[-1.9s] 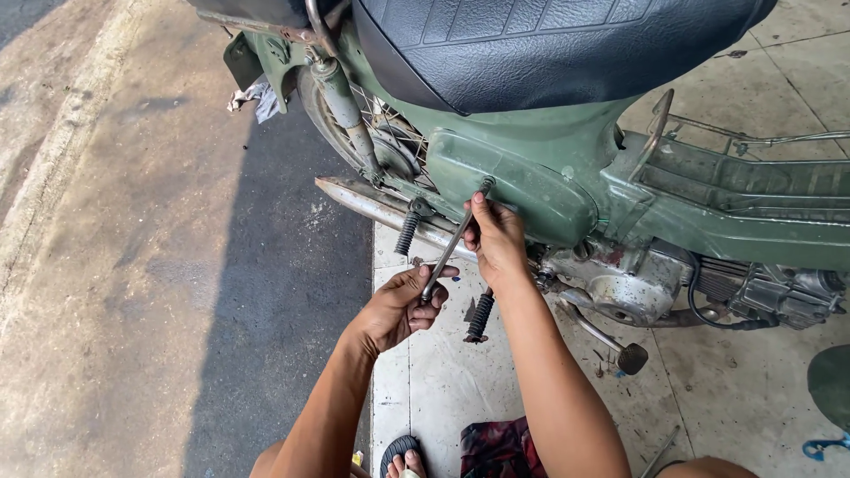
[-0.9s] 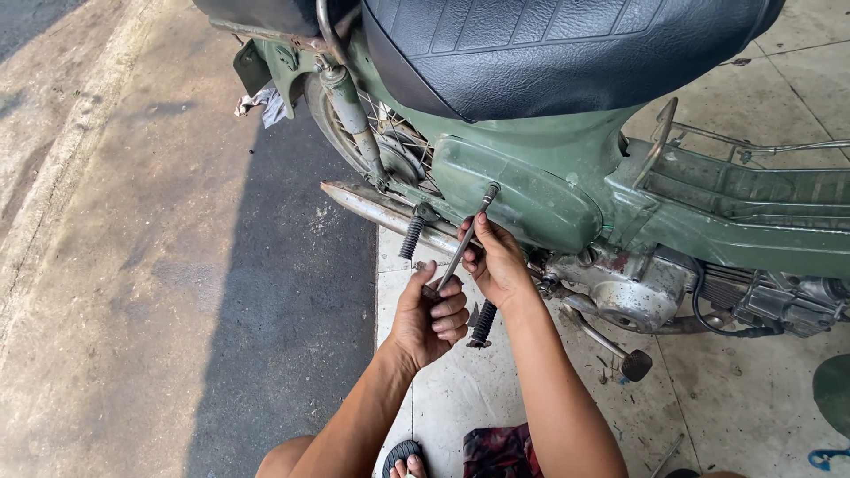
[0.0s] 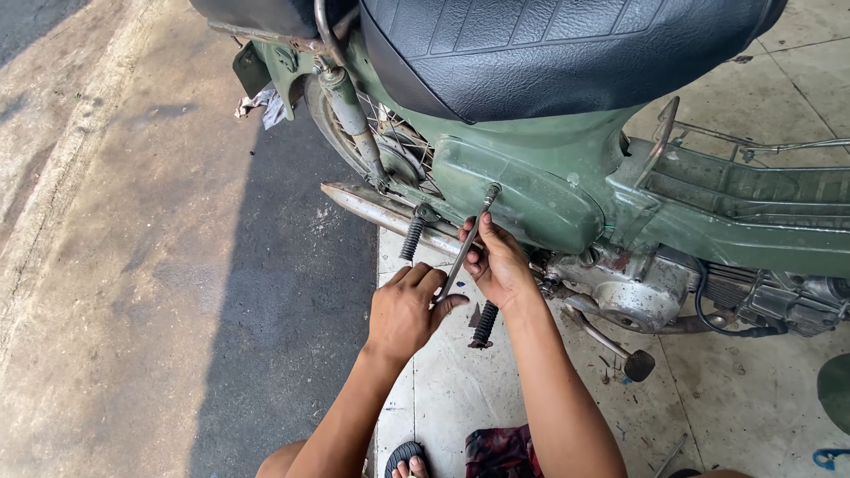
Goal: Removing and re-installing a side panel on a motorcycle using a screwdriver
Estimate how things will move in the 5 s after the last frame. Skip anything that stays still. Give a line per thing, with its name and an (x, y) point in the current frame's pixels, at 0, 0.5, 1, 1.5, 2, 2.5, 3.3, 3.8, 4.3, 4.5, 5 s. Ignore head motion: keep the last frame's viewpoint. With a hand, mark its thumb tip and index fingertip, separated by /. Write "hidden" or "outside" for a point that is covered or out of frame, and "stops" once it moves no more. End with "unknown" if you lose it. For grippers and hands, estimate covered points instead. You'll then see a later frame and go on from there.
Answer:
L-shaped metal socket wrench: (466, 244) (468, 245) (468, 246) (457, 246) (495, 283) (505, 285) stops
left hand: (452, 286)/(440, 289) (464, 292)/(449, 283) (463, 306)/(451, 288) (442, 296)/(438, 284) (472, 212)/(466, 214) (494, 190)/(494, 203) (491, 189)/(488, 211) (493, 197)/(483, 209) (493, 194)/(491, 207) (493, 195)/(484, 208) (494, 197)/(483, 206)
right hand: (490, 213)/(470, 226) (491, 212)/(472, 225) (492, 212)/(473, 222) (478, 220)/(464, 228) (508, 247)/(493, 258) (517, 253)/(504, 266) stops

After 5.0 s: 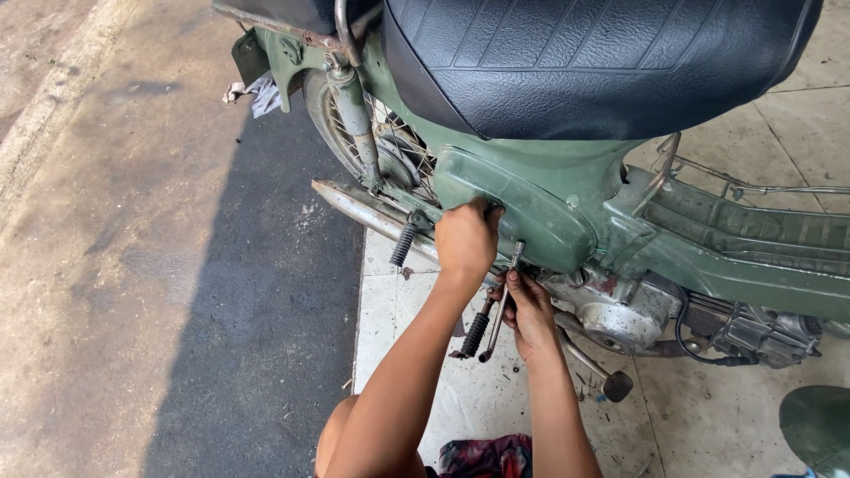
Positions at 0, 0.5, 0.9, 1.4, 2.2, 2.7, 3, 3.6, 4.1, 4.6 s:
left hand: (499, 213)/(486, 221) (499, 200)/(508, 216) (501, 209)/(488, 222) (491, 215)/(486, 218) (495, 207)/(500, 221) (497, 207)/(505, 227) (501, 210)/(498, 223) (496, 203)/(504, 221) (501, 212)/(492, 224) (500, 215)/(484, 222)

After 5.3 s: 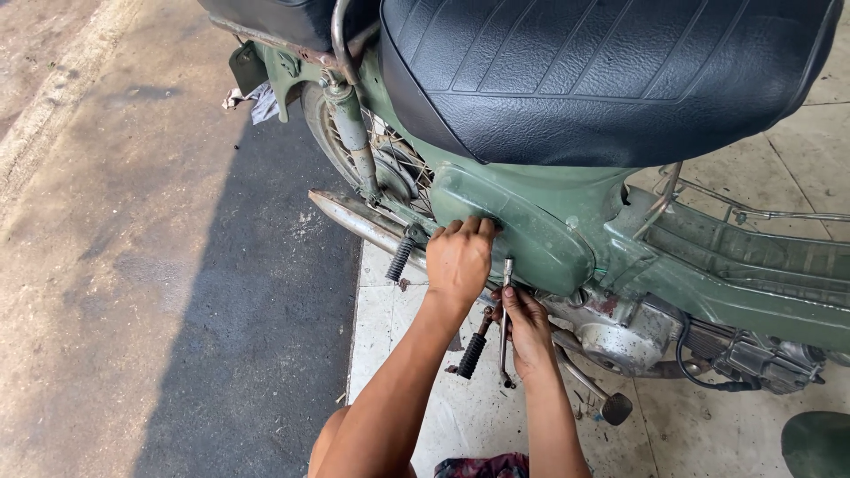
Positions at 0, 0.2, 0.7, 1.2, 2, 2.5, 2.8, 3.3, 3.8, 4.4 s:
L-shaped metal socket wrench: (505, 323) (507, 322) (506, 321) (507, 327) (509, 326) (510, 327) (521, 321) (482, 412) (499, 449) (499, 449)
right hand: (510, 287)/(496, 296) (512, 287)/(498, 296) (511, 287)/(501, 299) (511, 288)/(503, 298) (512, 288)/(505, 294) (512, 287)/(503, 298) (520, 295)/(507, 304) (474, 401)/(475, 406) (542, 315)/(545, 306) (610, 250)/(568, 283)

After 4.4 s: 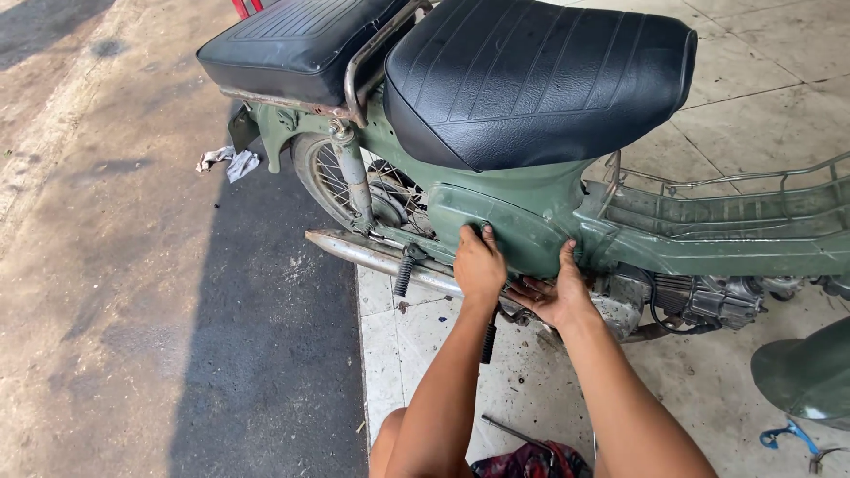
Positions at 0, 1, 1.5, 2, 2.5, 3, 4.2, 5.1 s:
left hand: (489, 227)/(479, 239) (486, 223)/(478, 235) (484, 225)/(477, 237) (467, 229)/(482, 245) (454, 188)/(421, 194) (452, 189)/(422, 199) (477, 220)/(478, 239) (482, 224)/(475, 238)
right hand: (574, 233)/(546, 271) (557, 230)/(531, 265) (554, 232)/(532, 266) (563, 228)/(535, 257) (550, 233)/(537, 260) (549, 237)/(538, 264) (548, 234)/(538, 262) (549, 238)/(528, 264)

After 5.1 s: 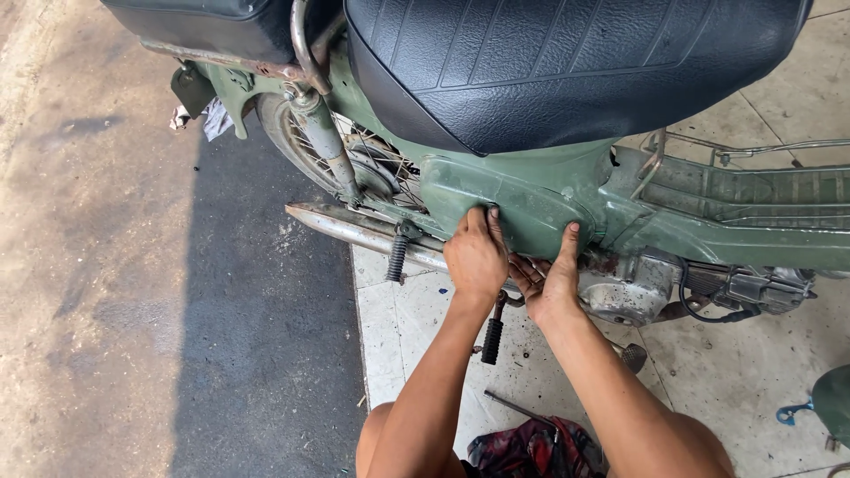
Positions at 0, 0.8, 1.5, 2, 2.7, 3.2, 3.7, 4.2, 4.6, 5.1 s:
L-shaped metal socket wrench: (521, 410) (521, 410) (521, 410) (521, 410) (521, 410) (521, 410) (521, 410) (512, 411) (467, 397) (481, 281)
left hand: (495, 210)/(486, 225) (471, 205)/(486, 221) (493, 210)/(482, 224) (485, 206)/(499, 228) (490, 204)/(490, 222) (491, 204)/(488, 217) (486, 218)/(478, 226) (447, 209)/(433, 211) (447, 213)/(424, 212) (486, 252)/(481, 220)
right hand: (577, 222)/(548, 246) (574, 218)/(537, 245) (576, 219)/(540, 248) (575, 223)/(541, 250) (580, 226)/(554, 250) (571, 232)/(553, 247) (537, 390)/(540, 375) (529, 429)/(536, 425) (471, 407)/(469, 416) (473, 327)/(462, 309)

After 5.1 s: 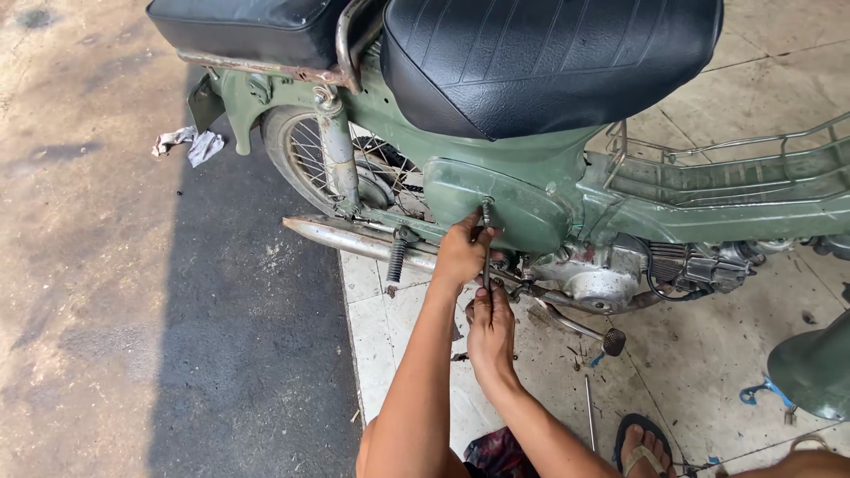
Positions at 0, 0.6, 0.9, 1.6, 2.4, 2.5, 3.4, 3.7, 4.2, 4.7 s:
L-shaped metal socket wrench: (486, 263) (499, 248) (502, 235) (516, 217) (542, 204) (542, 208) (546, 219) (557, 216) (542, 228) (548, 218)
small metal bolt: (486, 200) (497, 203) (491, 207) (492, 205) (498, 193) (495, 196) (498, 202) (500, 203) (497, 204) (505, 200)
left hand: (492, 232)/(484, 210) (431, 256)/(449, 260) (415, 270)/(436, 264) (434, 270)/(444, 263) (466, 250)/(457, 266) (463, 261)/(476, 299) (453, 291)/(481, 301) (505, 303)/(491, 306) (452, 298)/(483, 318) (465, 295)/(485, 309)
right hand: (485, 298)/(473, 285) (485, 245)/(464, 246) (492, 237)/(467, 247) (495, 232)/(473, 254) (499, 218)/(484, 246) (499, 217)/(485, 245) (507, 209)/(487, 235) (509, 209)/(490, 234) (505, 210)/(488, 228) (505, 217)/(487, 224)

